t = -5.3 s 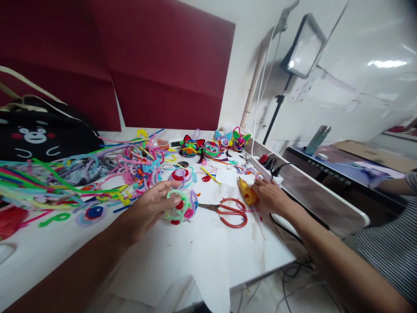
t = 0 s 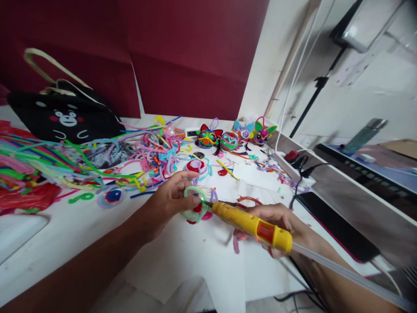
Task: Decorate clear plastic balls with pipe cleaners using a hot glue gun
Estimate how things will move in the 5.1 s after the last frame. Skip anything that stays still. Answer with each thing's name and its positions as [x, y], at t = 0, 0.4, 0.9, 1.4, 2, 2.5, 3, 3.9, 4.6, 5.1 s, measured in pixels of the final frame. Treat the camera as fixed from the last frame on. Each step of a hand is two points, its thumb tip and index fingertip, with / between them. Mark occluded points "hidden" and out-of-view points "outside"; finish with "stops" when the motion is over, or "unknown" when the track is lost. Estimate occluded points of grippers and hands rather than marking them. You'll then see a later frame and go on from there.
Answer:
clear plastic ball with light green pipe cleaners and red spots: [198, 204] [197, 204] [192, 198] [188, 196] [193, 202] [194, 202] stops
yellow hot glue gun: [256, 228] [261, 230] [260, 208] [242, 211] [239, 228] stops
left hand: [203, 196]/[199, 176] [203, 196]/[198, 176] [198, 190]/[191, 173] [196, 188]/[189, 171] [201, 195]/[193, 173] [201, 196]/[194, 173] [201, 198]/[194, 174] [198, 200]/[196, 176] stops
right hand: [275, 259]/[243, 231] [280, 262]/[245, 229] [265, 234]/[251, 207] [250, 224]/[245, 206] [211, 212]/[212, 192] [207, 200]/[212, 187] [204, 201]/[212, 187] [206, 203]/[216, 183] stops

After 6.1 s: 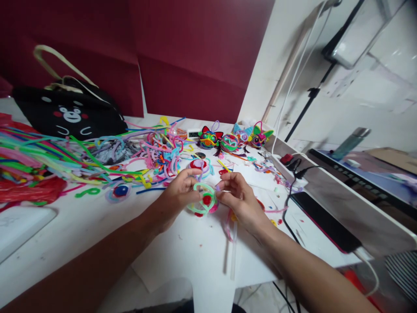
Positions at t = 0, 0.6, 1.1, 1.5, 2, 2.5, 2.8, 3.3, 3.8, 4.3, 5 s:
clear plastic ball with light green pipe cleaners and red spots: [204, 199] [201, 192] [197, 183] [203, 185] [206, 184] [209, 185] [210, 187] [210, 181] [211, 182] [209, 187] [209, 186]
left hand: [206, 193]/[202, 173] [196, 177]/[197, 170] [190, 172]/[189, 164] [195, 176]/[196, 167] [198, 177]/[198, 165] [200, 179]/[204, 160] [199, 185]/[208, 167] [199, 182]/[202, 160] [199, 184]/[193, 156] [199, 177]/[193, 158] [204, 183]/[198, 161]
right hand: [217, 194]/[223, 180] [221, 185]/[223, 176] [210, 197]/[217, 180] [209, 197]/[218, 180] [217, 191]/[224, 176] [225, 185]/[231, 170] [226, 183]/[231, 171] [223, 192]/[229, 169] [220, 192]/[229, 169] [219, 200]/[228, 170] [220, 199]/[227, 169]

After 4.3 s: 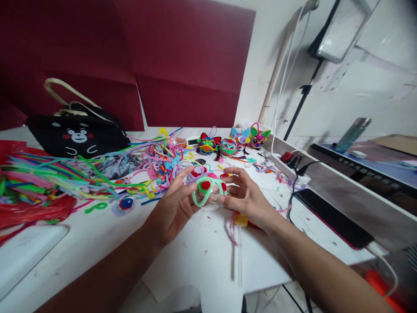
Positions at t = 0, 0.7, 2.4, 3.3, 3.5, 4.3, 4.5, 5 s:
clear plastic ball with light green pipe cleaners and red spots: [208, 192] [209, 192] [197, 227] [201, 223] stops
short green pipe cleaner piece: hidden hidden hidden [184, 202] [184, 202] [212, 193] [220, 190] [224, 187]
left hand: [198, 184]/[192, 166] [203, 189]/[197, 168] [189, 214]/[199, 193] [181, 212]/[195, 191] [184, 198]/[188, 199] [194, 190]/[193, 194] [211, 192]/[211, 195] [221, 186]/[224, 190]
right hand: [218, 205]/[226, 174] [219, 204]/[225, 174] [240, 175]/[242, 161] [237, 178]/[241, 163] [236, 179]/[239, 164] [229, 192]/[228, 184] [225, 197]/[222, 192] [227, 193]/[224, 194]

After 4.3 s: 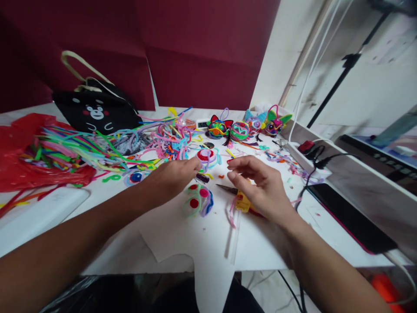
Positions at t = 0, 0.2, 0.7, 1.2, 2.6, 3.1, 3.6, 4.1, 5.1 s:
short green pipe cleaner piece: [213, 175] [222, 173] [226, 170] [229, 167] [233, 167] [229, 168] [229, 165] [229, 168] [215, 192]
left hand: [196, 171]/[195, 175] [212, 174]/[212, 178] [222, 169]/[225, 174] [222, 169]/[221, 172] [227, 168]/[220, 182] [226, 169]/[216, 182] [224, 167]/[221, 173] [226, 171]/[224, 171] [200, 216]/[191, 173]
right hand: [230, 175]/[230, 168] [225, 181]/[223, 175] [227, 177]/[225, 178] [234, 172]/[230, 177] [236, 172]/[236, 178] [232, 171]/[229, 176] [232, 170]/[232, 174] [233, 169]/[231, 173] [218, 193]/[220, 195]

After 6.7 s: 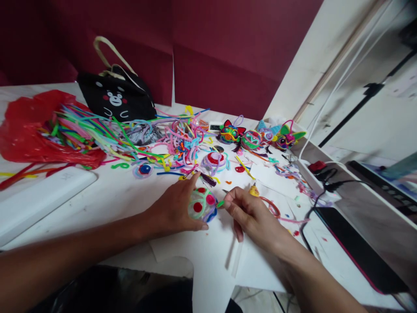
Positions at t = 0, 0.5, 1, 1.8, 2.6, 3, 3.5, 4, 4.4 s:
clear plastic ball with light green pipe cleaners and red spots: [202, 204] [197, 208] [195, 215] [195, 214] [200, 212] [200, 212] [200, 211] [202, 206] [202, 206]
short green pipe cleaner piece: [220, 204] [220, 207] [226, 201] [223, 204] [214, 211] [214, 211] [215, 211] [244, 184] [239, 181]
left hand: [203, 227]/[201, 172] [189, 225]/[206, 172] [177, 236]/[205, 189] [187, 233]/[201, 205] [192, 228]/[211, 190] [185, 232]/[208, 185] [186, 212]/[207, 180] [188, 207]/[205, 180] [187, 206]/[204, 181]
right hand: [225, 203]/[226, 210] [225, 204]/[227, 212] [228, 199]/[230, 207] [226, 202]/[226, 208] [221, 213]/[218, 214] [221, 213]/[218, 214] [222, 213]/[218, 212] [248, 186]/[249, 190] [245, 182]/[242, 185]

